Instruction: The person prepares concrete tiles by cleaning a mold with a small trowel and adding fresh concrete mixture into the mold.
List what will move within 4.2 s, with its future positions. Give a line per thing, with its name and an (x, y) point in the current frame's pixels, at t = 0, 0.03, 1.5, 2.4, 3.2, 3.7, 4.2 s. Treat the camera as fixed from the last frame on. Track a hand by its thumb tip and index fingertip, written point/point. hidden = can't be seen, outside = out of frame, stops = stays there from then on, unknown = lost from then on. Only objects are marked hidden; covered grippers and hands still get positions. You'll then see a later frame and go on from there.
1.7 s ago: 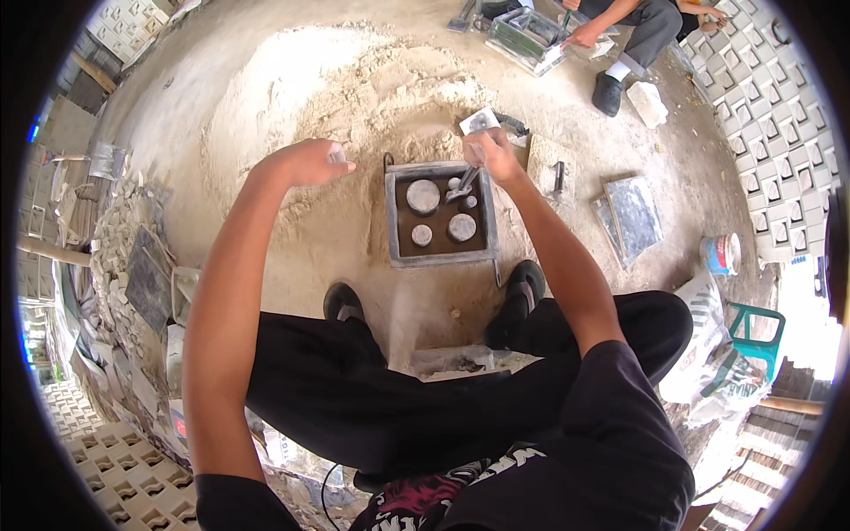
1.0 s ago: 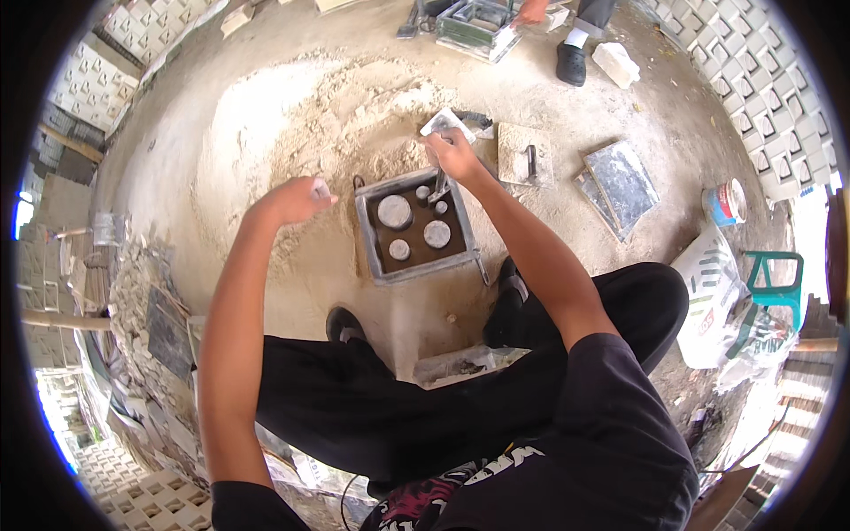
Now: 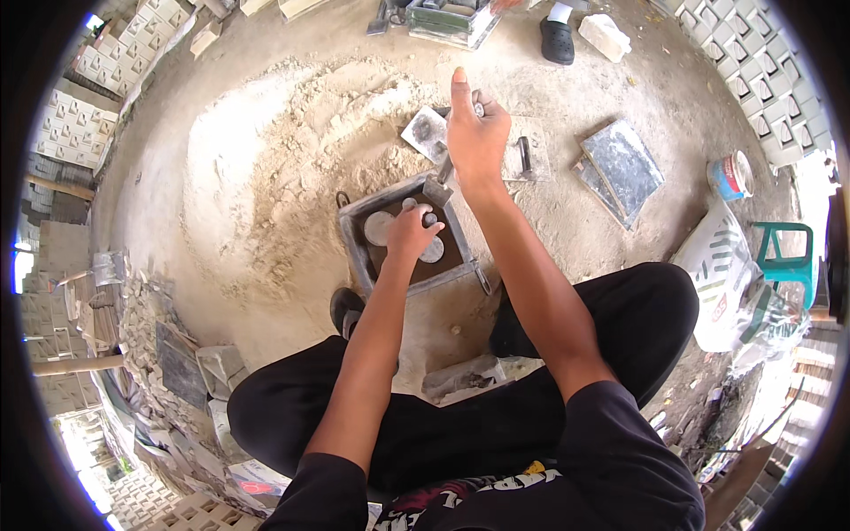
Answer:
metal hand tamper with flat head: (449, 162) (448, 162) (456, 190) (453, 204) (473, 223) (461, 225) (425, 222)
left hand: (438, 225)/(427, 213) (439, 225)/(428, 213) (428, 225)/(421, 213) (432, 220)/(427, 208) (412, 229)/(407, 217) (368, 239)/(342, 232) (368, 252)/(360, 254)
right hand: (457, 77)/(453, 115) (453, 79)/(450, 117) (434, 157)/(434, 190) (443, 177)/(444, 208) (463, 191)/(457, 218) (457, 178)/(452, 208) (407, 182)/(417, 213)

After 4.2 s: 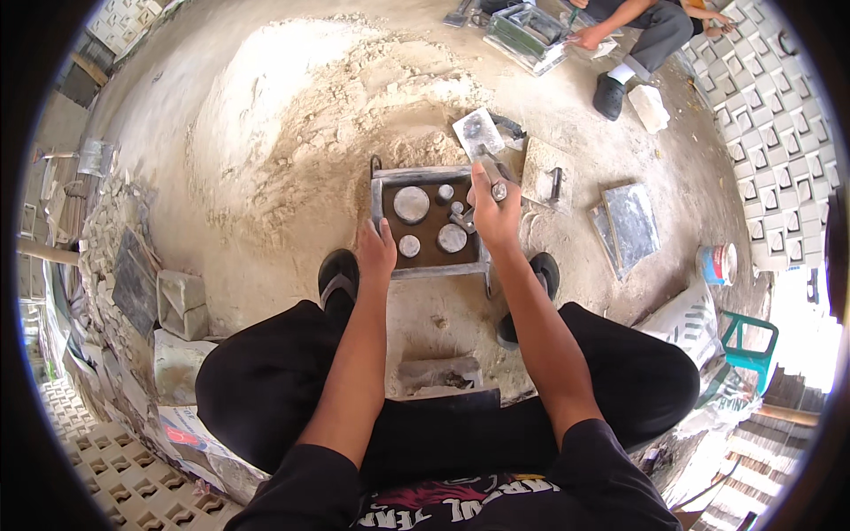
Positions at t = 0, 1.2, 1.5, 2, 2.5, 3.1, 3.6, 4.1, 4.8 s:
metal hand tamper with flat head: (478, 208) (425, 151) (425, 153) (443, 151) (458, 158) (433, 147) (426, 137) (443, 180) (446, 205)
left hand: (385, 222)/(372, 223) (379, 223)/(371, 236) (379, 222)/(374, 237) (379, 223)/(373, 240) (379, 223)/(370, 238) (379, 222)/(373, 239) stops
right hand: (477, 166)/(473, 198) (417, 94)/(425, 132) (403, 121)/(404, 131) (426, 115)/(432, 129) (448, 124)/(443, 133) (414, 120)/(413, 131) (411, 117)/(416, 139) (444, 142)/(442, 176) (471, 168)/(463, 201)

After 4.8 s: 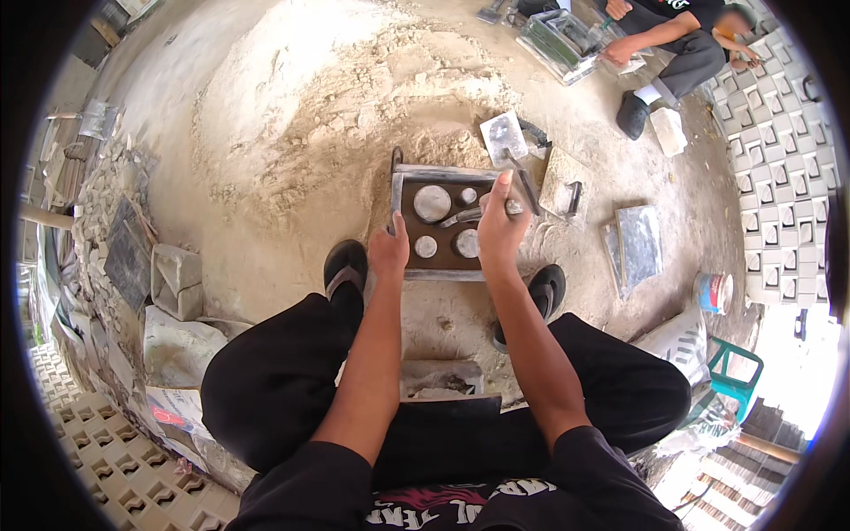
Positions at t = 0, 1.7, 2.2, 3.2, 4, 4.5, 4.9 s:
metal hand tamper with flat head: (477, 212) (460, 162) (472, 158) (523, 178) (508, 171) (522, 185) (523, 207)
left hand: (400, 213)/(389, 232) (395, 213)/(388, 231) (396, 213)/(389, 231) (395, 212)/(387, 232) (396, 210)/(387, 228) (396, 210)/(387, 228) (397, 205)/(384, 215)
right hand: (508, 178)/(494, 210) (432, 135)/(435, 133) (452, 130)/(455, 128) (521, 144)/(513, 154) (502, 136)/(498, 144) (516, 151)/(510, 161) (526, 164)/(518, 171)

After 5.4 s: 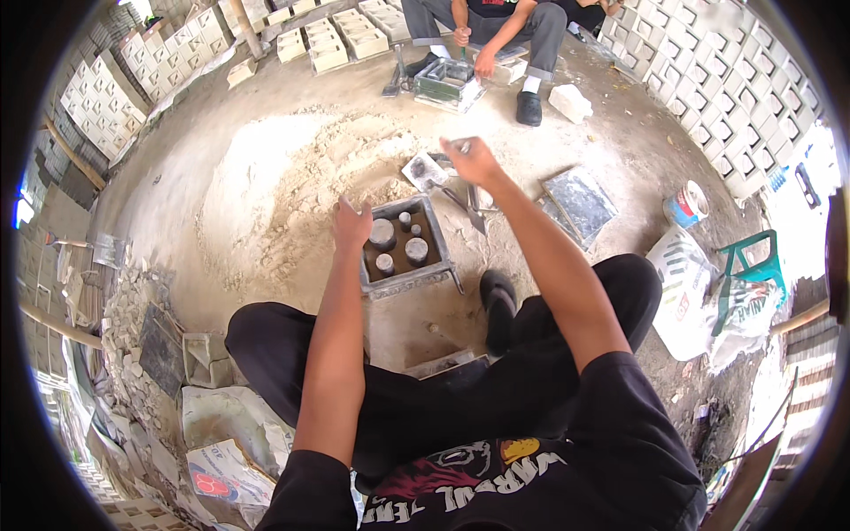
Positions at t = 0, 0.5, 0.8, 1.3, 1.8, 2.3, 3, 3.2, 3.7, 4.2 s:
metal hand tamper with flat head: (471, 190) (472, 240) (485, 238) (447, 204) stops
square float with black handle: (497, 190) (497, 190) (497, 190) (497, 190) (487, 191) (412, 171) (375, 199) (379, 202) (365, 168) (388, 193)
left hand: (365, 205)/(343, 199) (387, 254)/(373, 241) (393, 238)/(379, 224) (411, 219)/(402, 205) (411, 215)/(404, 203) (353, 216)/(344, 213) (361, 233)/(349, 225) (361, 231)/(349, 224) (359, 231)/(349, 226) (331, 226)/(334, 236)
right hand: (441, 146)/(449, 161) (444, 226)/(459, 232) (455, 231)/(460, 224) (478, 215)/(484, 202) (486, 191)/(497, 202) (412, 160)/(420, 175) (371, 192)/(381, 201) (370, 191)/(382, 204) (361, 166)/(374, 180) (378, 177)/(401, 183)

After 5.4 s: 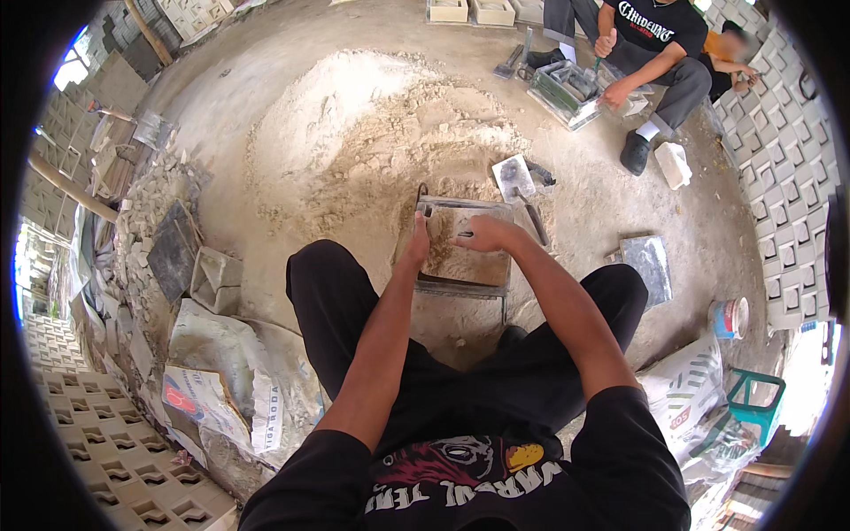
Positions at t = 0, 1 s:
left hand: (414, 211)/(430, 216) (411, 214)/(425, 233)

